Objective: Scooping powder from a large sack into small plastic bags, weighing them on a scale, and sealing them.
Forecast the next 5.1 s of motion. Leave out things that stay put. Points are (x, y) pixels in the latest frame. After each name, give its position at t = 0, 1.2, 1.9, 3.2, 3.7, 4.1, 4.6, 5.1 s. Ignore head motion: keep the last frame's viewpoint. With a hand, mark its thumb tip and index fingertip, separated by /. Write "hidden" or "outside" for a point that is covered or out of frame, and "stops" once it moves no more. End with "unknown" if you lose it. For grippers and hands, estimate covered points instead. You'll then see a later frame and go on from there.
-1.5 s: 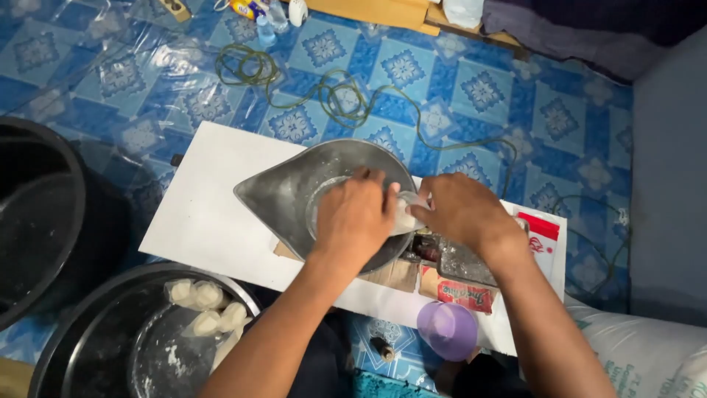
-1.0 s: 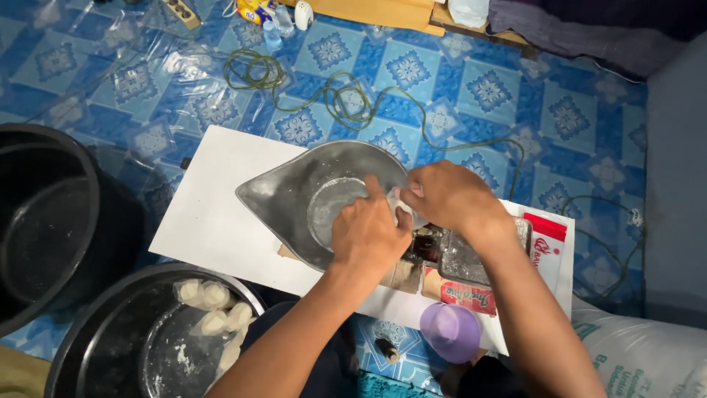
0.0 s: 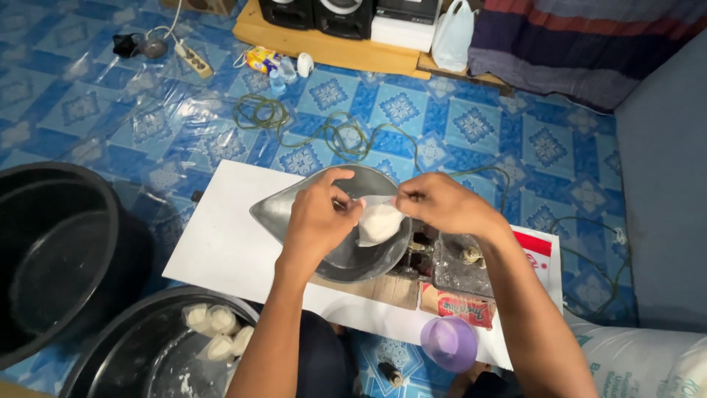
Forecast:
small plastic bag filled with powder: (379, 221) (579, 248) (508, 244) (507, 272) (506, 267) (515, 268) (499, 266) (489, 264)
left hand: (359, 201)/(351, 178) (588, 303)/(573, 234) (522, 269)/(514, 227) (516, 292)/(519, 265) (520, 288)/(515, 249) (517, 272)/(509, 231) (508, 255)/(501, 252) (493, 242)/(495, 239)
right hand: (399, 204)/(416, 217) (670, 216)/(658, 274) (540, 242)/(540, 214) (620, 294)/(572, 261) (528, 256)/(537, 256) (532, 256)/(539, 254) (533, 250)/(519, 241) (503, 270)/(509, 259)

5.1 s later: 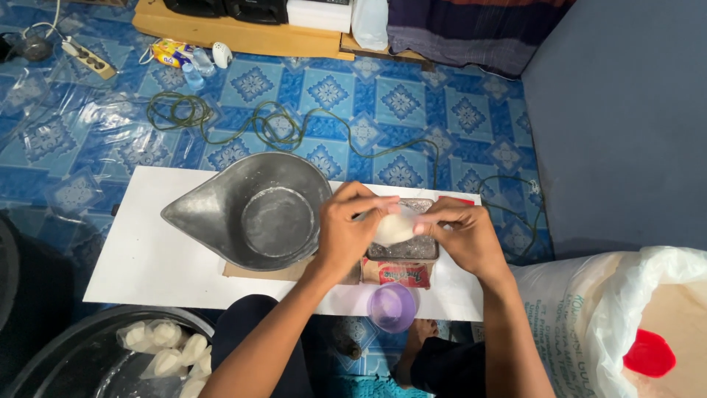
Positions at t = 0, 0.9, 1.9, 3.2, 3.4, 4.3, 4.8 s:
small plastic bag filled with powder: (395, 226) (407, 217) (398, 228) (406, 220) (408, 220) (412, 221) (404, 225)
left hand: (394, 205)/(395, 202) (396, 200)/(397, 189) (396, 200)/(400, 206) (419, 235)/(407, 191) (414, 218)/(412, 205) (415, 217)/(414, 195) (401, 199)/(404, 198)
right hand: (410, 230)/(415, 219) (426, 205)/(426, 202) (419, 224)/(418, 219) (421, 207)/(423, 206) (424, 206)/(425, 206) (429, 211)/(432, 207) (422, 216)/(424, 214)

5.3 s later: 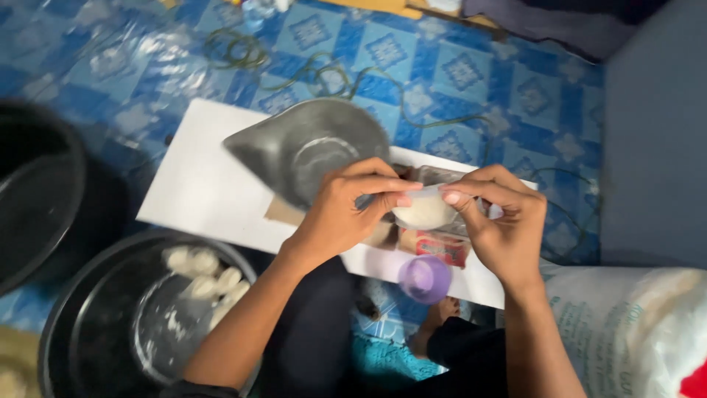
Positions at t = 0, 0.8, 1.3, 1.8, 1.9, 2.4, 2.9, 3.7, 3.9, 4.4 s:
small plastic bag filled with powder: (424, 208) (133, 343) (163, 338) (190, 330) (197, 329) (202, 329) (190, 333) (208, 326) (208, 326) hidden
left hand: (411, 195)/(420, 189) (114, 359)/(107, 344) (149, 348)/(149, 342) (183, 336)/(182, 334) (192, 337)/(191, 335) (203, 337)/(192, 326) (179, 342)/(167, 335) (163, 329)/(156, 321) (178, 304)/(175, 294) (372, 286)/(382, 284)
right hand: (438, 190)/(443, 188) (102, 344)/(93, 345) (149, 334)/(145, 332) (203, 321)/(197, 318) (206, 319)/(201, 316) (212, 316)/(208, 314) (218, 321)/(218, 322) (206, 333)/(209, 318) (205, 323)/(209, 297) (444, 265)/(444, 250)

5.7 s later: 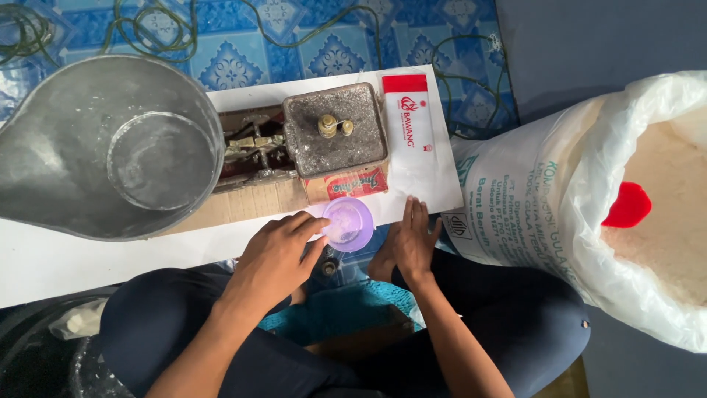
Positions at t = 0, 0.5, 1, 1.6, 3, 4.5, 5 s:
empty clear plastic bag: hidden hidden hidden hidden (418, 179) (430, 115) (440, 111)
left hand: (326, 237)/(328, 226) (323, 238)/(323, 227) (319, 241)/(322, 229) (317, 244)/(321, 231) (420, 260)/(434, 212) (417, 223)/(417, 182) (424, 249)/(432, 220)
right hand: (402, 230)/(410, 197) (405, 220)/(412, 199) (413, 219)/(413, 214) (419, 201)/(419, 201) (412, 193)/(417, 187) (453, 126)/(448, 122) (466, 95)/(462, 101)

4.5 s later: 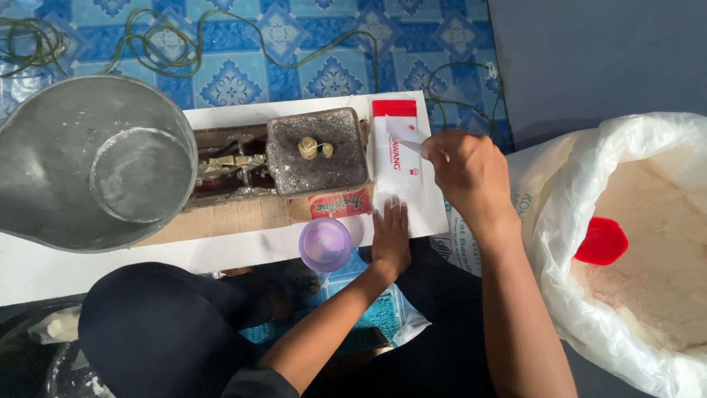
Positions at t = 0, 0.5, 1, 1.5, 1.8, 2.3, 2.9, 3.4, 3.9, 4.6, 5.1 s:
empty clear plastic bag: (408, 142) (415, 139) (351, 142) (239, 211) (229, 142) (217, 105) (195, 138) (199, 85) (197, 106) (223, 127) (232, 137)
left hand: (402, 245)/(404, 204) (407, 273)/(416, 243) (353, 344)/(367, 311) (219, 259)/(193, 130) (178, 195)/(173, 153) (142, 117)/(153, 98) (187, 131)/(191, 116) (214, 121)/(231, 102) (203, 113)/(213, 107) (232, 131)/(233, 120) (237, 132)/(234, 128)
right hand: (430, 153)/(425, 150) (439, 126)/(436, 131) (378, 131)/(357, 136) (266, 164)/(258, 183) (283, 84)/(283, 81) (282, 86)/(291, 78) (230, 111)/(230, 97) (223, 107)/(208, 86) (223, 112)/(209, 94) (227, 106)/(234, 109) (230, 119)/(246, 113)

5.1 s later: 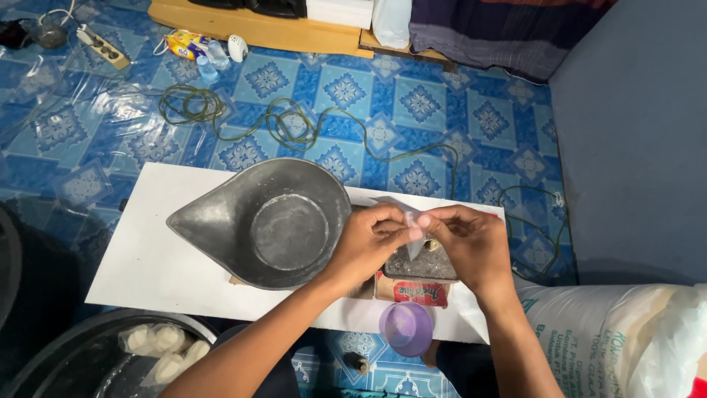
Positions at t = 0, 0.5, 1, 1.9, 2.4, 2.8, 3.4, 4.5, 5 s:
empty clear plastic bag: (412, 231) (410, 232) (407, 229) (406, 222) (400, 229) (407, 224) (404, 232) (405, 236) (432, 240)
left hand: (422, 230)/(414, 225) (429, 243)/(411, 211) (402, 224)/(393, 204) (385, 232)/(398, 232) (381, 238)/(389, 223) (394, 252)/(410, 241) (379, 252)/(398, 233) (384, 236)/(397, 219) (411, 231)/(427, 219)
right hand: (416, 219)/(424, 216) (419, 218)/(424, 211) (432, 215)/(435, 209) (423, 238)/(425, 210) (416, 233)/(420, 220) (440, 212)/(442, 212) (433, 222)/(412, 223) unknown

